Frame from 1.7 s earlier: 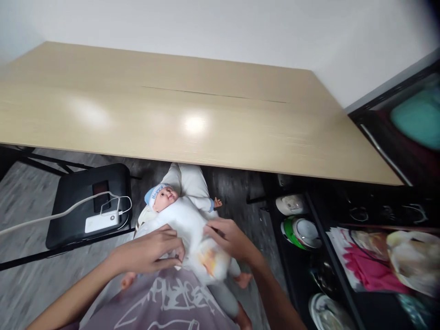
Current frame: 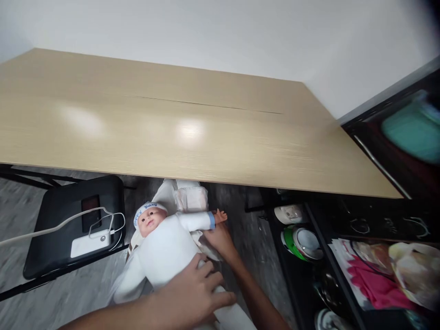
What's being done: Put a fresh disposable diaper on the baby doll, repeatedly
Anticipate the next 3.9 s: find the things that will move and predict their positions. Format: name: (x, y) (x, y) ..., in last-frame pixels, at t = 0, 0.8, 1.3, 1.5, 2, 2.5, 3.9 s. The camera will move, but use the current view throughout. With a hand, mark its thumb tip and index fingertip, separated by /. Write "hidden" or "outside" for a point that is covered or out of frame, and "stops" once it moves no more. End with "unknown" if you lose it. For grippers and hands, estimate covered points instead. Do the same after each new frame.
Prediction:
baby doll in white outfit: (173, 257) (175, 260) (175, 282) (194, 273) (194, 166) (192, 134) (189, 94)
disposable diaper with orange print: (196, 211) (194, 200) stops
left hand: (223, 312)/(236, 293) (148, 269)/(148, 252) (129, 293)/(127, 255) (138, 258)/(136, 224) (165, 154)/(155, 147) (167, 123)/(151, 122) (149, 105)/(142, 91)
right hand: (204, 225)/(206, 211) (193, 223)/(187, 217) (210, 244)/(201, 222) (236, 233)/(231, 205) (227, 162)/(232, 156) (218, 130)/(222, 125) (224, 113)/(234, 101)

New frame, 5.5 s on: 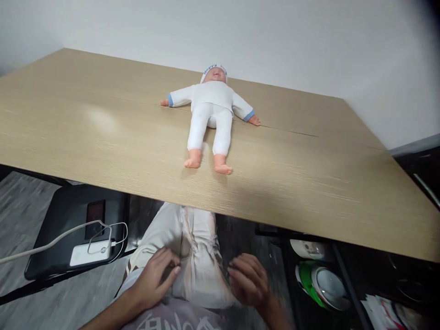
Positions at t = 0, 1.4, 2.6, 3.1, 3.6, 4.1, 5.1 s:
baby doll in white outfit: (212, 101) (212, 101) (212, 101) (214, 101) (210, 87) (200, 87) (219, 92)
disposable diaper with orange print: (203, 257) (201, 265) (197, 205) (198, 206) (200, 207) (202, 157) (201, 161)
left hand: (179, 271)/(181, 274) (189, 287)/(183, 270) (177, 167)/(189, 157) (213, 161)/(222, 165) (235, 132)/(249, 115) (238, 110)/(250, 93) (240, 73)/(251, 62)
right hand: (230, 278)/(236, 269) (217, 290)/(210, 280) (186, 199)/(189, 176) (185, 199)/(188, 176) (189, 166)/(188, 150) (191, 124)/(194, 117) (194, 131)/(198, 122)

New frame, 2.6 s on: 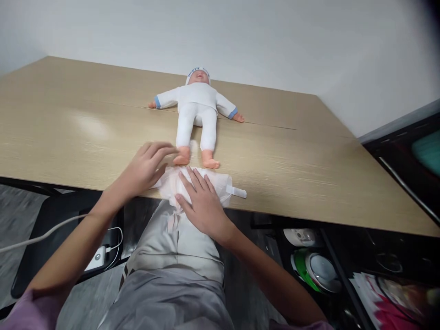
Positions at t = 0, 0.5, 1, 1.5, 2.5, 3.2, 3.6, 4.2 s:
baby doll in white outfit: (198, 101) (197, 102) (192, 88) (183, 90) (201, 93) (197, 95) (198, 87) (194, 93)
disposable diaper with orange print: (189, 202) (190, 202) (193, 203) (192, 156) (192, 160) (189, 163) (190, 145) (190, 156)
left hand: (166, 165)/(177, 155) (201, 158)/(210, 161) (217, 128)/(228, 112) (216, 107)/(226, 92) (214, 74)/(223, 65) (218, 57)/(218, 62) (213, 83)/(220, 60) (214, 79)/(218, 58)
right hand: (177, 196)/(179, 174) (176, 196)/(178, 174) (179, 164)/(177, 149) (179, 125)/(182, 118) (183, 131)/(186, 123) (181, 142)/(184, 131) (180, 130)/(181, 121) (179, 139)/(185, 124)

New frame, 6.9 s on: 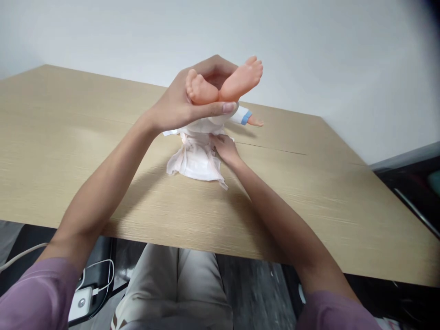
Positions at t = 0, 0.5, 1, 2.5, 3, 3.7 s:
disposable diaper with orange print: (198, 154) (196, 155) (197, 156) (197, 165) (204, 154) (206, 140)
left hand: (238, 111)/(236, 88) (237, 116)/(239, 91) (236, 123)/(237, 96) (185, 186)/(186, 168) (185, 155)/(185, 154) (193, 121)/(188, 127)
right hand: (208, 134)/(207, 143) (205, 133)/(208, 141) (212, 140)/(219, 136) (210, 182)/(208, 170) (226, 153)/(221, 156) (227, 130)/(226, 141)

